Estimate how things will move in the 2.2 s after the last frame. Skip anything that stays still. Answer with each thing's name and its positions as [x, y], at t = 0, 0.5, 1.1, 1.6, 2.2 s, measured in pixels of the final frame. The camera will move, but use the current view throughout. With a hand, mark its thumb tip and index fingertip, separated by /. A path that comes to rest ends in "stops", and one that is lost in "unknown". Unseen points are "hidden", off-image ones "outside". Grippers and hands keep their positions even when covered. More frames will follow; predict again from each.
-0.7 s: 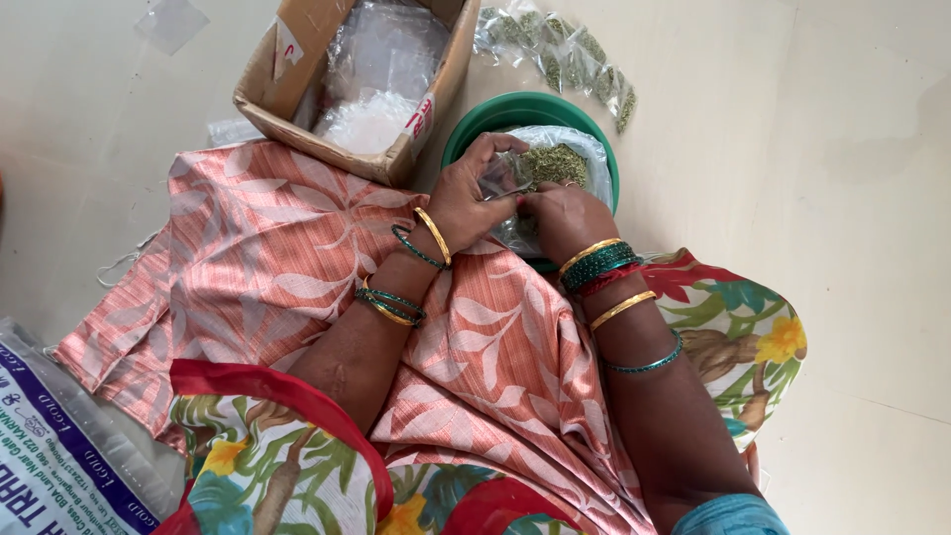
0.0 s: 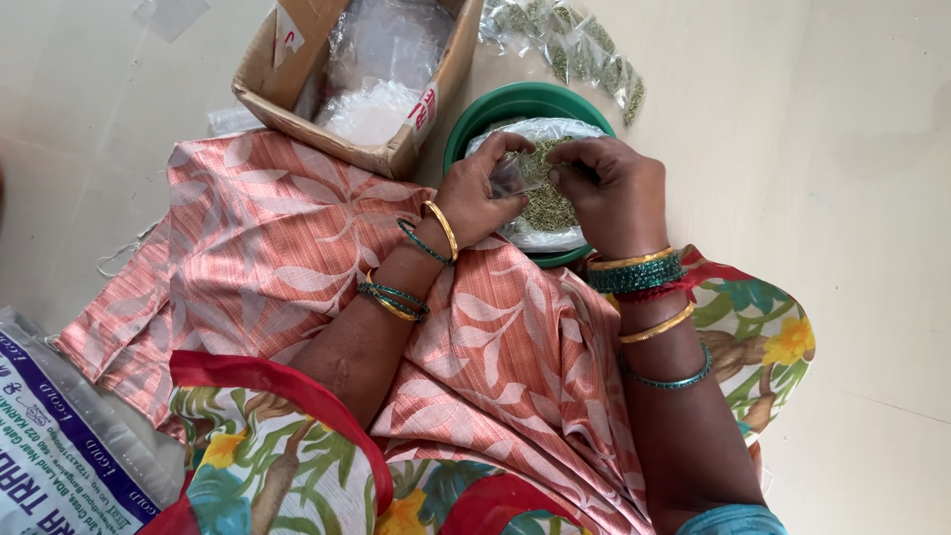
right hand: [555, 177]/[556, 157] [549, 174]/[528, 158] [542, 215]/[530, 201] [544, 196]/[540, 194] [541, 171]/[535, 154]

